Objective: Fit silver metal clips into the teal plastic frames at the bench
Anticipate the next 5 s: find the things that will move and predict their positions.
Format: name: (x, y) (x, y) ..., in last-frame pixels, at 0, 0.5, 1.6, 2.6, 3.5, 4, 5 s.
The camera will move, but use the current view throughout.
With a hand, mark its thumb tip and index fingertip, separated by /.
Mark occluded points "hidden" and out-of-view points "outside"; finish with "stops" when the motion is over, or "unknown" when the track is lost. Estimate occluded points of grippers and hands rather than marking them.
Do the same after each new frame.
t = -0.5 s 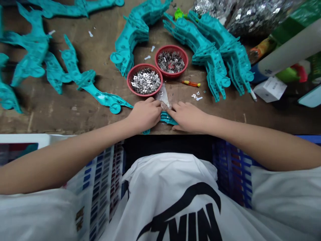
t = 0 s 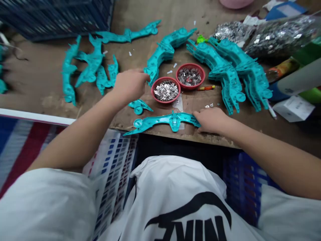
teal plastic frame: (125, 90) (116, 86) (177, 121) (175, 118) stops
small silver metal clip: hidden hidden hidden hidden hidden (202, 107) (199, 118)
left hand: (143, 85)/(148, 86) (133, 86)/(119, 96) (161, 126)/(170, 113) (165, 120)/(172, 116) (166, 117)/(167, 115) (167, 120)/(168, 116) (165, 123)/(163, 117)
right hand: (198, 130)/(194, 117) (194, 126)/(194, 119) (191, 124)/(189, 113) (198, 74)/(196, 74) (192, 70)/(193, 71) (196, 109)/(202, 107) (194, 120)/(197, 117)

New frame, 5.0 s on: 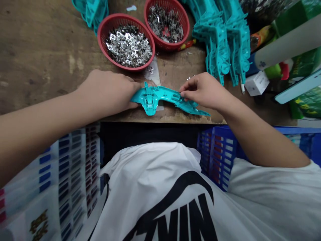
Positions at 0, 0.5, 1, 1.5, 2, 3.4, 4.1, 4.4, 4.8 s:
teal plastic frame: (149, 98) (150, 98) (148, 99) (149, 98) (149, 98) (152, 97) (151, 106) (145, 100) (146, 99)
small silver metal clip: hidden hidden hidden hidden hidden (117, 35) (157, 92) hidden hidden
left hand: (137, 104)/(133, 94) (136, 106)/(134, 93) (132, 109)/(131, 92) (132, 66)/(126, 65) (133, 58)/(126, 50) (120, 36)/(106, 30) (169, 87)/(158, 82) (158, 116)/(167, 101) (150, 113)/(167, 104)
right hand: (175, 97)/(178, 94) (176, 98)/(175, 97) (175, 98)/(176, 98) (180, 96)/(176, 96) (182, 104)/(171, 106) (185, 95)/(172, 99) (162, 94)/(147, 94) (173, 83)/(168, 87) (171, 94)/(167, 99)

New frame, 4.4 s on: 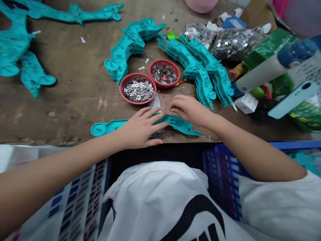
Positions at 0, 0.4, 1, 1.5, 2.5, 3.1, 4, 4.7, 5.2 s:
teal plastic frame: (149, 124) (150, 123) (147, 122) (146, 120) (140, 120) (140, 120) (139, 119) (139, 118) (129, 116)
left hand: (160, 137)/(167, 124) (154, 134)/(168, 126) (153, 133)/(167, 127) (150, 134)/(167, 124) (147, 131)/(160, 120) (152, 134)/(162, 121) (154, 133)/(164, 120) (153, 133)/(164, 121) (142, 128)/(153, 114)
right hand: (171, 109)/(167, 112) (171, 118)/(168, 122) (168, 118)/(166, 122) (188, 103)/(179, 100) (196, 125)/(191, 128) (173, 124)/(172, 123) (165, 116)/(160, 119) (167, 114)/(161, 117) (186, 119)/(187, 116)

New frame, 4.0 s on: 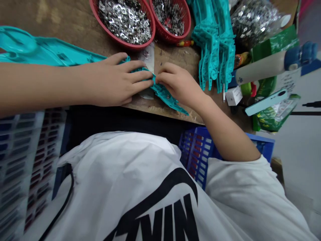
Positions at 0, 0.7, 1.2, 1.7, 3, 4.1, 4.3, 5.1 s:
red and yellow screwdriver: (184, 44) (184, 44) (184, 44) (184, 44) (184, 44) (184, 44) (184, 44) (175, 68)
teal plastic frame: (120, 72) (121, 71) (105, 62) hidden (115, 74) (103, 88) (104, 77) (111, 71)
left hand: (139, 98)/(154, 87) (137, 99)/(154, 88) (124, 87)/(141, 74) unknown
right hand: (159, 80)/(150, 84) (161, 79)/(151, 82) (180, 93)/(180, 91) (175, 83)/(173, 83) (154, 93)/(155, 93) (198, 57)/(188, 48) (207, 53)/(199, 41) (171, 73)/(171, 72)

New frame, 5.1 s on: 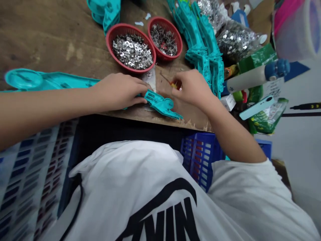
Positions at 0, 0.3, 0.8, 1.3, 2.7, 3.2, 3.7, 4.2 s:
red and yellow screwdriver: (173, 84) (162, 98) (156, 98) (158, 95) (171, 66) stops
teal plastic frame: (120, 90) (120, 90) (122, 92) (125, 94) (129, 95) (134, 92) stops
left hand: (143, 99)/(142, 97) (141, 98)/(140, 86) (141, 98)/(149, 92) (141, 97)/(146, 87) (143, 90)/(143, 84) (61, 52)/(49, 37) outside (116, 55)/(82, 16)
right hand: (170, 88)/(169, 87) (161, 103)/(159, 102) (155, 101)/(154, 102) (158, 98)/(158, 99) (150, 106)/(146, 79) (155, 106)/(155, 80) (158, 92)/(156, 76) (152, 100)/(168, 20)

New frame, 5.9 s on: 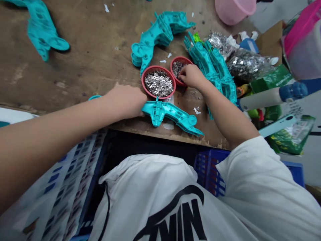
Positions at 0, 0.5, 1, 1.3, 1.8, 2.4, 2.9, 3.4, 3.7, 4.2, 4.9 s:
small silver metal clip: hidden (200, 85) (187, 116) (186, 116) hidden hidden hidden hidden hidden hidden hidden
small silver metal clip: hidden hidden hidden hidden hidden hidden hidden hidden hidden (171, 81) (182, 89)
right hand: (179, 76)/(179, 77) (193, 86)/(199, 87) (180, 117)/(185, 115) (180, 116)/(183, 115) (186, 115)/(182, 116) (162, 80)/(162, 81) (164, 80)/(162, 79) (165, 82)/(164, 82) (168, 82)/(166, 83) (160, 86)/(167, 81) (176, 90)/(177, 92)

